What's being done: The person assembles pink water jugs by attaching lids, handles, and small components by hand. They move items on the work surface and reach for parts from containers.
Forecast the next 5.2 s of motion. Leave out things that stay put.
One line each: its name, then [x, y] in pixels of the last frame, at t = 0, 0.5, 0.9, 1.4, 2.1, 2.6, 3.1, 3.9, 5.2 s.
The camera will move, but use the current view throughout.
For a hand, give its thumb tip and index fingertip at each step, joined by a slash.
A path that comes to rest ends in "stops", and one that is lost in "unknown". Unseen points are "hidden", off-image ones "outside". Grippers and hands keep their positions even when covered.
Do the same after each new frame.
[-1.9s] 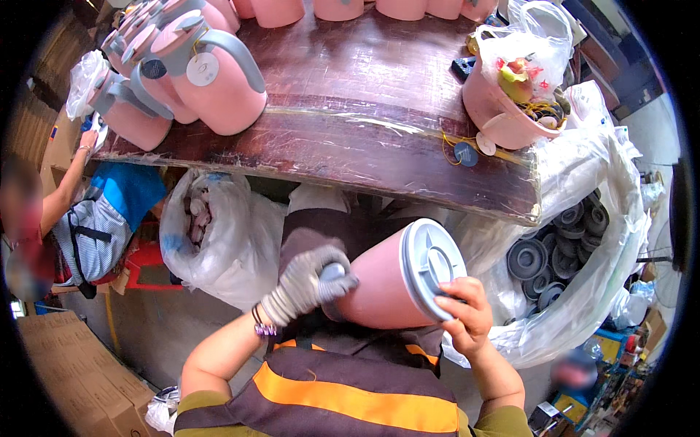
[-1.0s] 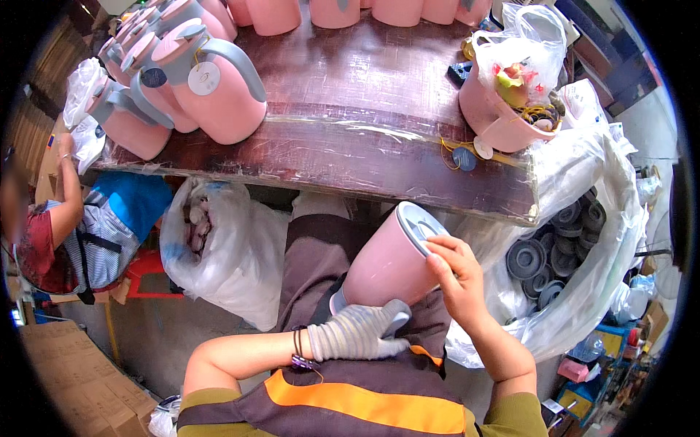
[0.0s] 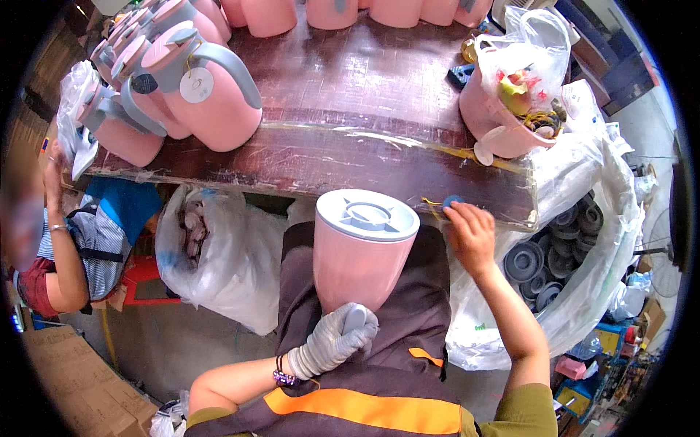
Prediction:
grey round base cap: [366, 215] [370, 218] [364, 225] [352, 235] stops
round blue-and-white tag with gold string: [453, 203] [435, 246] [417, 283] [391, 329] [374, 338] [354, 347] [345, 336] [352, 303] [362, 355]
left hand: [374, 329]/[373, 326] [356, 329]/[367, 300] [351, 320]/[356, 305] [344, 323]/[343, 318] [358, 311]/[356, 284] [334, 337]/[341, 348] [340, 335]/[344, 331] [346, 327]/[365, 319] [357, 368]/[359, 343]
right hand: [451, 227]/[454, 206] [379, 325]/[374, 314] [377, 333]/[364, 318] [394, 322]/[389, 312] [384, 307]/[388, 299] [379, 297]/[385, 291] [395, 320]/[400, 314] [352, 318]/[351, 275] [366, 356]/[362, 359]

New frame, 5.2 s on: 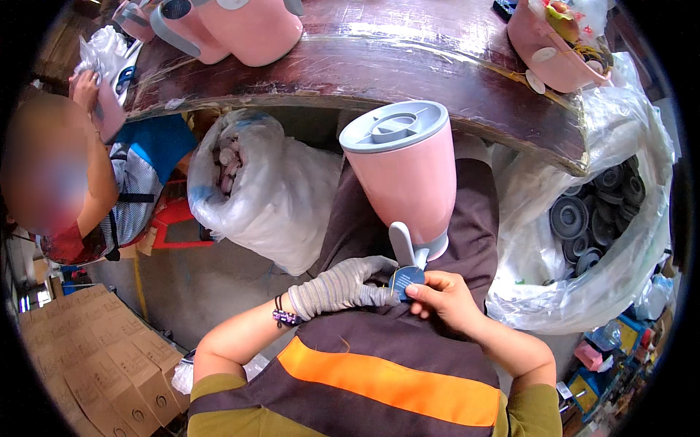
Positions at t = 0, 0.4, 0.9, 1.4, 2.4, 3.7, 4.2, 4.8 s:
pink jug with grey handle: [407, 180] [407, 180] [415, 195] [465, 192] [472, 198] [464, 198] [455, 244] [448, 246]
grey round base cap: [394, 126] [394, 126] [411, 135] [521, 160] [510, 162] [503, 153] hidden hidden
round blue-and-white tag with gold string: [407, 283] [388, 275] [319, 224] [337, 186] hidden [425, 261] [375, 242] [402, 208]
left hand: [398, 301]/[402, 273] [385, 284]/[381, 273] [320, 236]/[310, 220] [340, 188]/[348, 177] [418, 241]/[428, 216] [412, 283]/[424, 266] [358, 255]/[368, 243] [386, 206]/[398, 184]
right hand: [409, 289]/[403, 293] [421, 233]/[425, 199] [418, 187]/[421, 143] [511, 190]/[533, 157] [440, 245]/[430, 231] [463, 248]/[463, 229] [459, 260]/[475, 238] [445, 260]/[456, 231]

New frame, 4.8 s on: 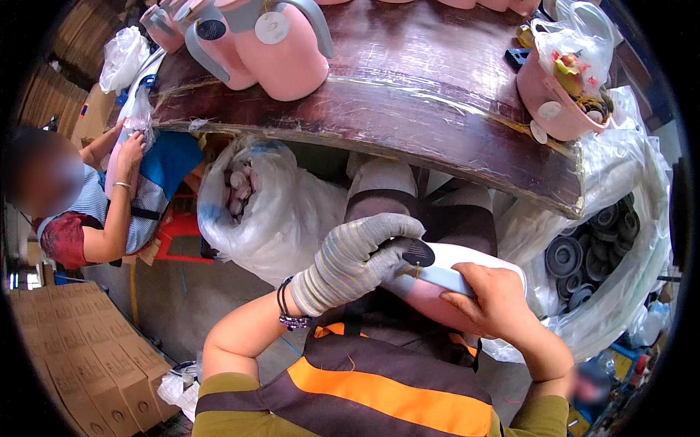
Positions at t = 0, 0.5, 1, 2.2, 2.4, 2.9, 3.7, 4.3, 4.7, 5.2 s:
pink jug with grey handle: [451, 286] [459, 261] [437, 247] [386, 40] [376, 26] [301, 14] [264, 7] stops
round blue-and-white tag with gold string: [413, 252] [363, 217] [398, 237] [406, 32] [396, 15] [275, 19] hidden hidden hidden hidden
pink jug with grey handle: hidden outside outside outside outside outside outside [467, 223] [497, 242] [458, 205]
grey round base cap: hidden hidden hidden hidden hidden hidden hidden hidden [588, 249] [560, 257]
left hand: [399, 250]/[412, 232] [348, 217]/[349, 205] [378, 255]/[383, 240] [308, 82]/[289, 70] [317, 88]/[311, 79] [319, 100]/[314, 97] [306, 76]/[300, 71] [402, 137]/[408, 104] [439, 198]/[445, 150] [379, 143]/[377, 130]
right hand: [446, 299]/[458, 273] [484, 274]/[493, 255] [502, 257]/[505, 251] [432, 74]/[437, 53] [414, 57]/[418, 47] [312, 69]/[316, 54] outside [522, 227]/[512, 242] [536, 228]/[529, 225] [561, 266]/[561, 273]

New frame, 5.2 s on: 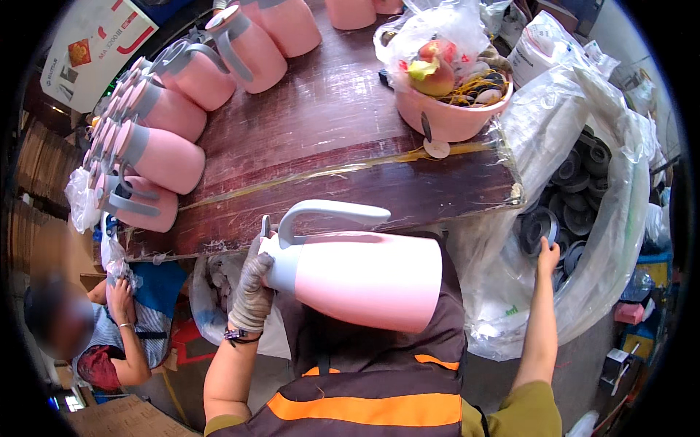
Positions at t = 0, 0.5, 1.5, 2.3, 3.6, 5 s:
pink jug with grey handle: [355, 276] [359, 286] [203, 214] [228, 168] [244, 192] [244, 192]
grey round base cap: [537, 231] [436, 264] hidden hidden hidden hidden
round blue-and-white tag with gold string: hidden hidden hidden [482, 113] [509, 188] [334, 223]
round blue-and-white tag with gold string: hidden hidden hidden hidden [395, 173] [370, 180]
left hand: [267, 258]/[273, 236] [276, 285]/[294, 266] [230, 211]/[212, 156] [245, 208]/[224, 190] [412, 225]/[394, 178] [268, 273]/[274, 268]
right hand: [543, 237]/[548, 242] [452, 299]/[450, 269] [398, 203]/[398, 200] [540, 104]/[532, 96] [530, 164]/[527, 163] [345, 207]/[346, 200]

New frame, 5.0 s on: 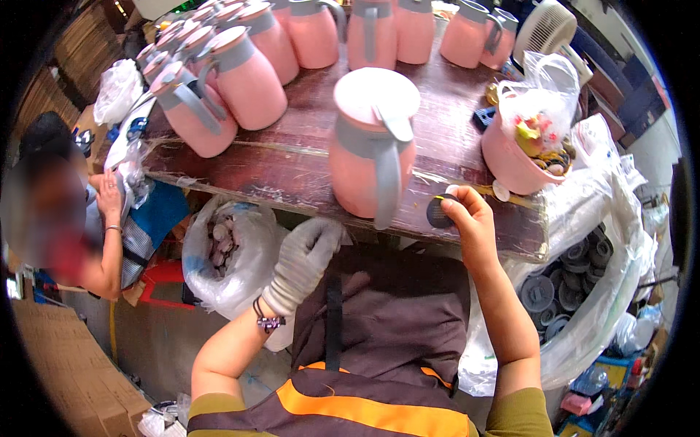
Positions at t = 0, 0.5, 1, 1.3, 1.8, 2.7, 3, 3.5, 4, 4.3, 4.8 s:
pink jug with grey handle: [373, 147] [373, 147] [373, 147] [373, 147] [373, 147] [324, 144] [252, 114] [223, 103] stops
round blue-and-white tag with gold string: [441, 212] [407, 186] [423, 200] [435, 191] [375, 210] hidden hidden [204, 101] stops
pink jug with grey handle: [372, 36] [372, 36] [372, 36] [372, 36] [372, 36] [372, 36] [372, 36] [379, 37] [374, 136] [337, 141] [388, 125]
left hand: [342, 237]/[343, 236] [357, 192]/[361, 173] [310, 198]/[329, 200] [347, 208]/[364, 165] [385, 213]/[379, 168] [352, 256]/[352, 243] [309, 170]/[302, 147] [289, 162]/[264, 140] [284, 156]/[276, 145] [291, 198]/[293, 187] [391, 186]/[384, 158]
right hand: [444, 204]/[444, 199] [416, 187]/[416, 179] [445, 198]/[424, 180] [436, 204]/[428, 188] [411, 189]/[398, 182] [353, 183]/[363, 148] [359, 138]/[363, 118] [376, 36]/[384, 41] [386, 188]/[382, 188] [511, 247]/[509, 244] [539, 303]/[542, 305]

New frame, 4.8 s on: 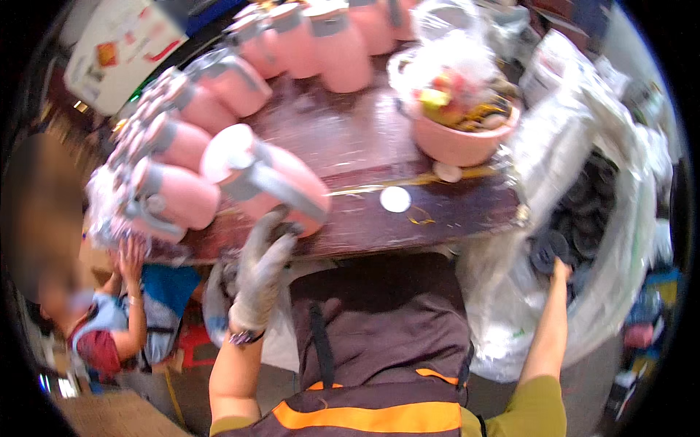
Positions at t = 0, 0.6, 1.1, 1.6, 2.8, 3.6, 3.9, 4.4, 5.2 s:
round blue-and-white tag with gold string: [395, 199] [395, 199] [392, 230] [344, 184] [316, 201] [207, 235] [290, 317] hidden hidden
pink jug with grey handle: [268, 184] [258, 196] [269, 186] [292, 180] [271, 205] [295, 216] [352, 323] [382, 324] [394, 307]
grey round base cap: hidden hidden hidden hidden hidden hidden hidden [522, 245] [492, 288]
left hand: [280, 243]/[277, 215] [269, 241]/[270, 233] [317, 224]/[327, 203] [305, 228]/[308, 206] [272, 230]/[275, 188] [205, 229]/[199, 220] [278, 304]/[279, 291] [366, 332]/[374, 315] [362, 322]/[353, 314]
right hand: [550, 251]/[555, 251] [527, 244]/[527, 240] [395, 255]/[388, 233] [342, 195]/[344, 184] [325, 205]/[329, 194] [317, 289]/[321, 268] [363, 327]/[361, 294] [504, 257]/[502, 257] [495, 307]/[501, 290]

